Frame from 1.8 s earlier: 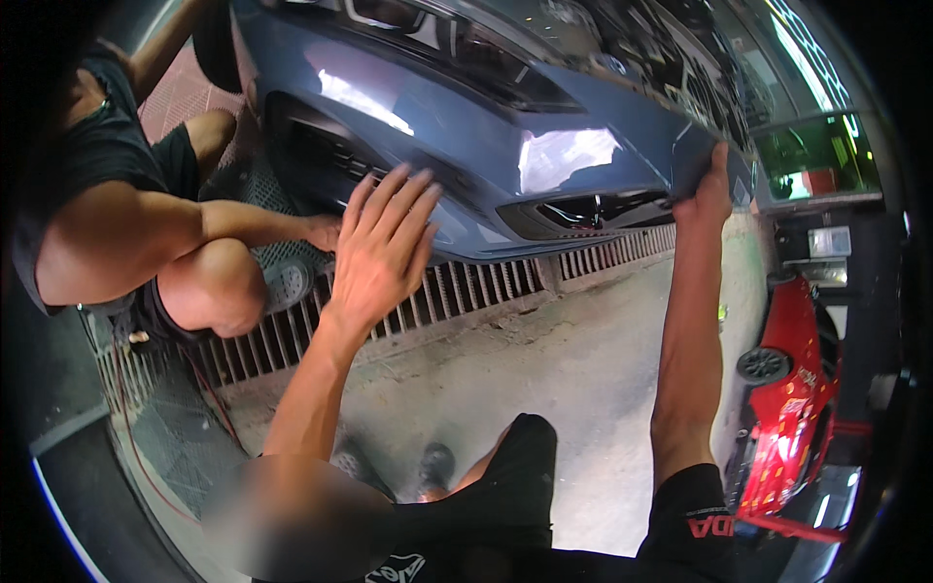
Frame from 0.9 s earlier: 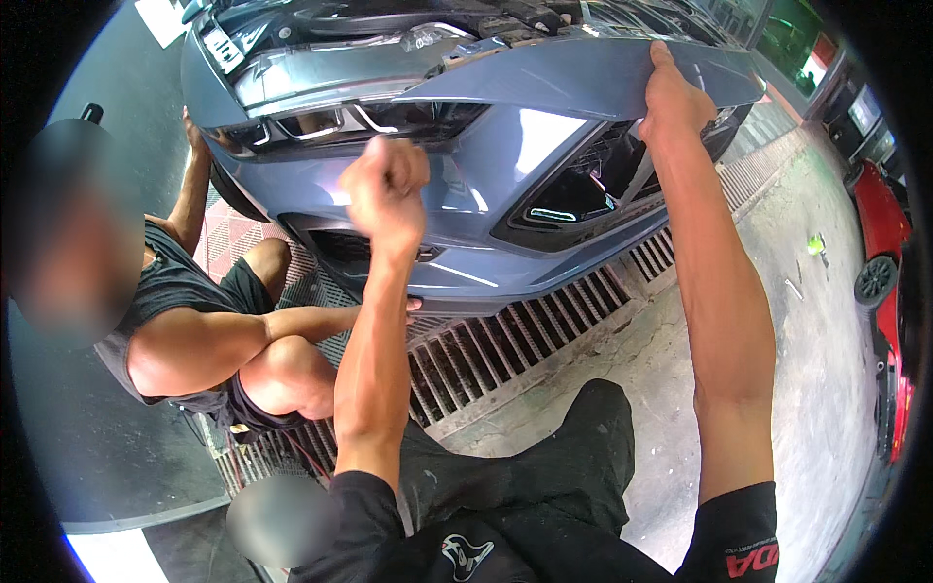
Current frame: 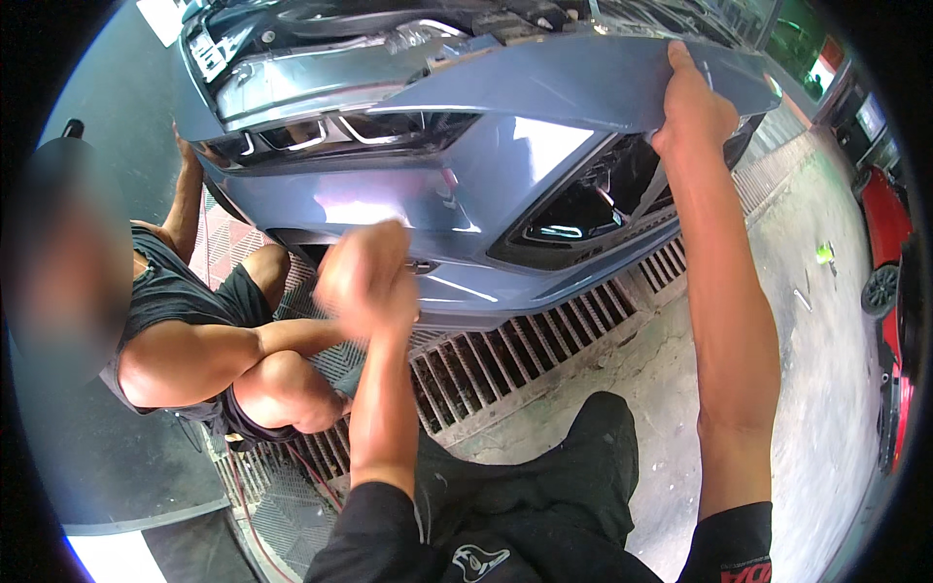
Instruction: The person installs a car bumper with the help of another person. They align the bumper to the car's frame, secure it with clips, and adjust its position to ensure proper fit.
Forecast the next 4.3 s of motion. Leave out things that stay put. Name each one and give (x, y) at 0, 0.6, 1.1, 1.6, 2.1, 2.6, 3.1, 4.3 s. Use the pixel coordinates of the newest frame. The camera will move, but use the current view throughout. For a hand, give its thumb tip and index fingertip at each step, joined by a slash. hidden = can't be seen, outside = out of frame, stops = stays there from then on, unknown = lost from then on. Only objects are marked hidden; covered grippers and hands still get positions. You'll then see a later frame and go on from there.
blue-gray car front bumper: (488, 197) (474, 208) (461, 216) (463, 218) (466, 218) (461, 220) (463, 214) (458, 227)
left hand: (385, 250)/(394, 275) (425, 185)/(401, 143) (405, 155)/(390, 146) (403, 137)/(388, 138) (394, 170)/(390, 153) (396, 182)/(392, 165) (395, 175)/(391, 160) (417, 166)/(408, 153)
right hand: (670, 39)/(683, 64) (670, 36)/(692, 69) (677, 32)/(665, 42) (674, 38)/(669, 43) (475, 149)/(561, 148) (487, 158)/(573, 154) (491, 112)/(483, 36) (509, 102)/(481, 34)

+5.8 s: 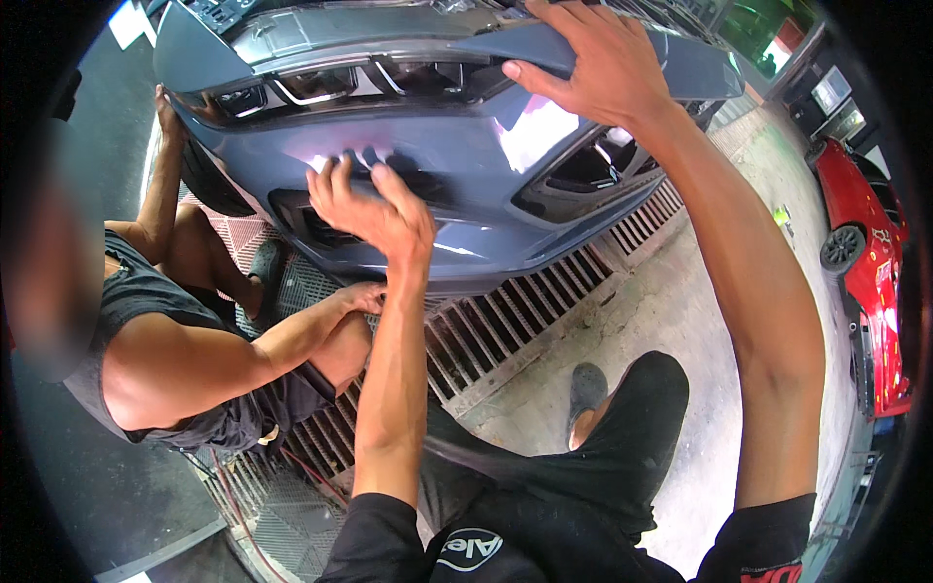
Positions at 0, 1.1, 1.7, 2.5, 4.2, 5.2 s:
blue-gray car front bumper: (481, 168) (443, 195) (463, 179) (443, 187) (485, 185) (459, 169)
left hand: (388, 165)/(350, 152) (336, 245)/(298, 248) (308, 237)/(276, 243) (295, 162)/(259, 179) (406, 285)/(432, 261) (395, 294)/(400, 290)
right hand: (525, 62)/(542, 2) (576, 48)/(575, 15) (584, 41)/(581, 11) (559, 43)/(560, 12) (582, 24)/outside (578, 26)/(575, 0)

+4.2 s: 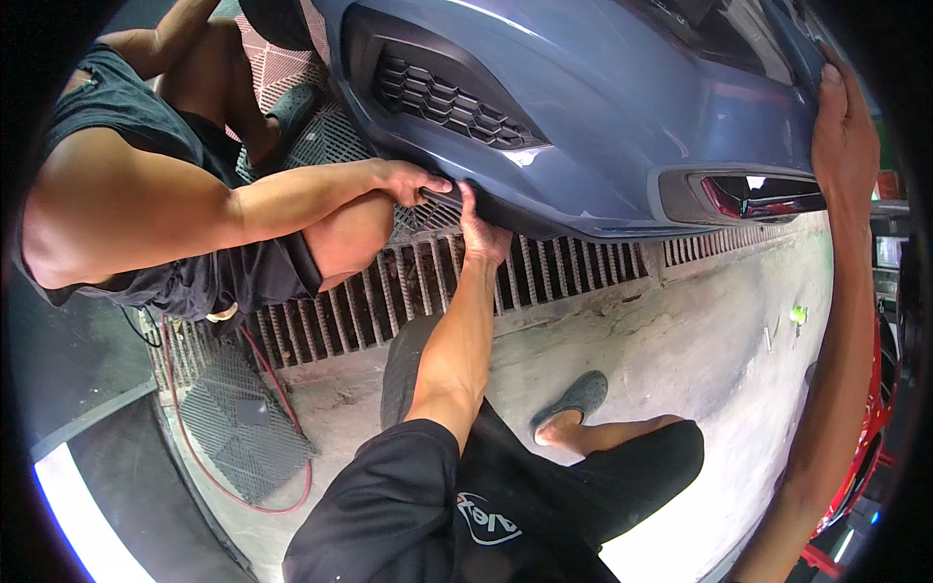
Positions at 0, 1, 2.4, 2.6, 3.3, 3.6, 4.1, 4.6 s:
blue-gray car front bumper: (620, 124) (605, 90) (805, 227) (809, 231) (780, 199) (761, 188) (718, 160) (680, 115)
left hand: (450, 185)/(486, 171) (429, 189)/(436, 187) (789, 105)/(829, 79) (801, 141)/(832, 77) (816, 153)/(840, 80) (813, 166)/(835, 74) unknown

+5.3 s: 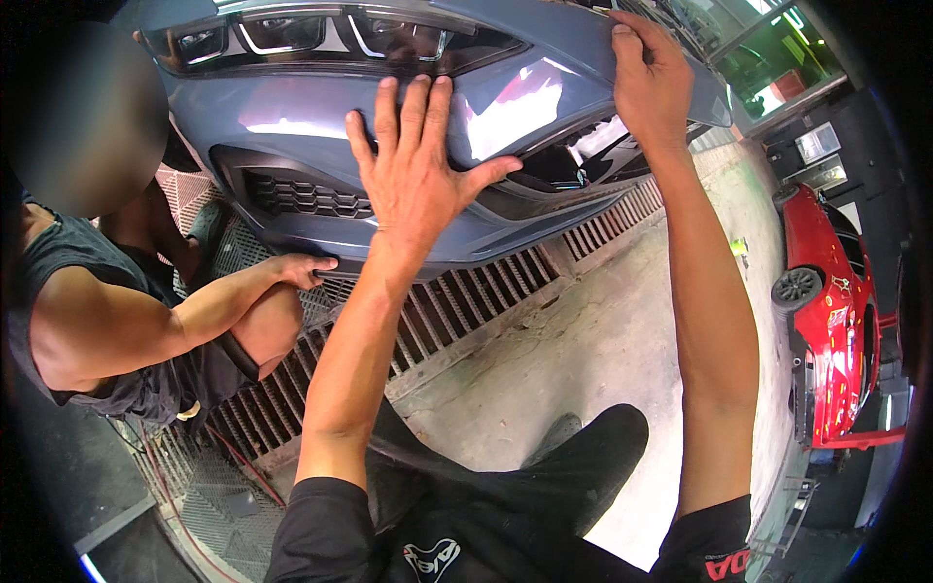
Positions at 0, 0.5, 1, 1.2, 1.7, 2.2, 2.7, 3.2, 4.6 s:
blue-gray car front bumper: (466, 153) (456, 151) (432, 155) (448, 146) (434, 145) (419, 151) (468, 146) (551, 133) (657, 142)
left hand: (515, 160)/(451, 83) (459, 102)/(417, 78) (396, 104)/(388, 74) (300, 84)/(273, 65) (444, 137)/(424, 93) (186, 81)/(176, 78) (210, 71)/(175, 91) (565, 26)/(521, 73) (556, 66)/(518, 111)
right hand: (621, 30)/(616, 15) (616, 30)/(614, 13) (621, 37)/(616, 19) (619, 35)/(618, 19) (619, 40)/(618, 20) (620, 40)/(617, 20) (611, 34)/(610, 15) (620, 37)/(616, 12) (738, 120)/(708, 136)

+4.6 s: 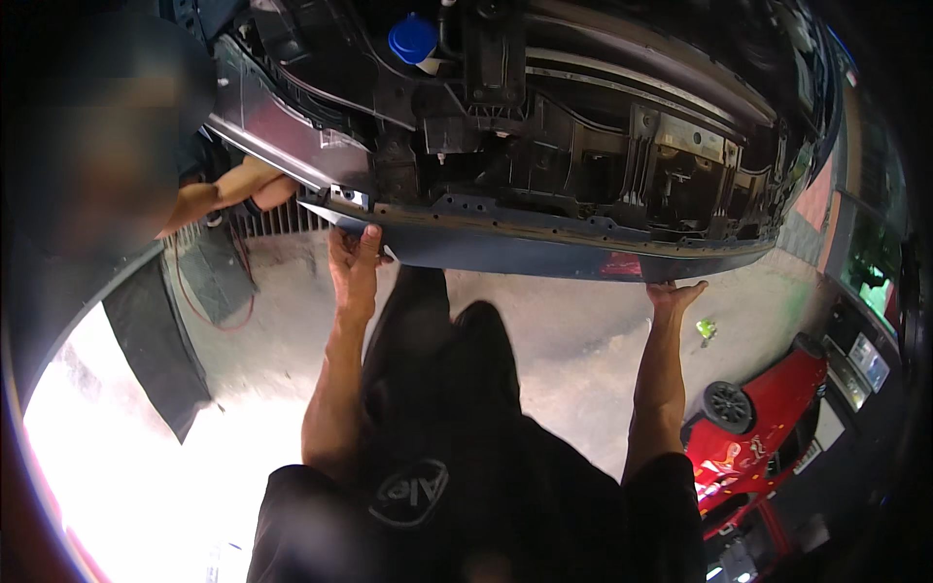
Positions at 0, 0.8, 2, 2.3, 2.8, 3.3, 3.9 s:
blue-gray car front bumper: (518, 251) (520, 254) (616, 263) (628, 262) (677, 259) (672, 258) (680, 255)
left hand: (374, 224)/(366, 221) (368, 234)/(361, 227) (328, 235)/(326, 225) (318, 216)/(285, 207) (669, 252)/(671, 224) (667, 240)/(664, 222) (675, 236)/(679, 221)
right hand: (708, 285)/(675, 261) (724, 253)/(678, 238) (697, 245)/(663, 247) (689, 244)/(659, 251) (695, 243)/(670, 244) (687, 243)/(662, 247) (695, 240)/(666, 248)

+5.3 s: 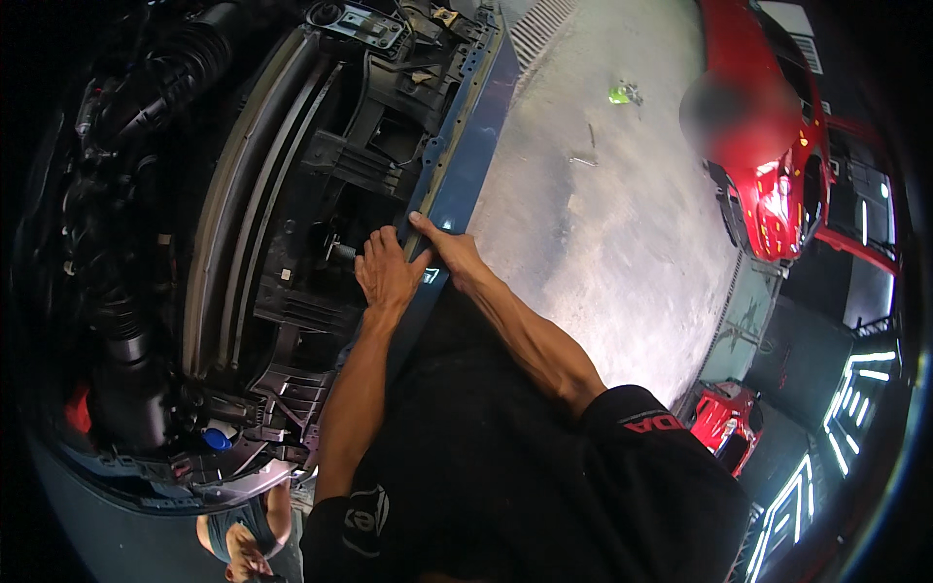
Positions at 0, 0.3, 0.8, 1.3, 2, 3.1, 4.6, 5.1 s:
blue-gray car front bumper: (434, 233) (430, 211) (452, 179) (454, 174) (470, 148) (452, 145) (345, 388) (328, 352)
left hand: (429, 253)/(392, 233) (423, 267)/(379, 255) (429, 270)/(382, 258) (426, 282)/(391, 263) (465, 153)/(433, 133) (474, 143)/(460, 115) (349, 384)/(352, 384) (403, 398)/(406, 383)
right hand: (417, 217)/(424, 228) (475, 159)/(454, 187) (459, 103)/(464, 116) (470, 111)/(475, 126) (465, 110)/(483, 130) (450, 90)/(449, 109) (355, 348)/(375, 277) (345, 330)/(367, 252)

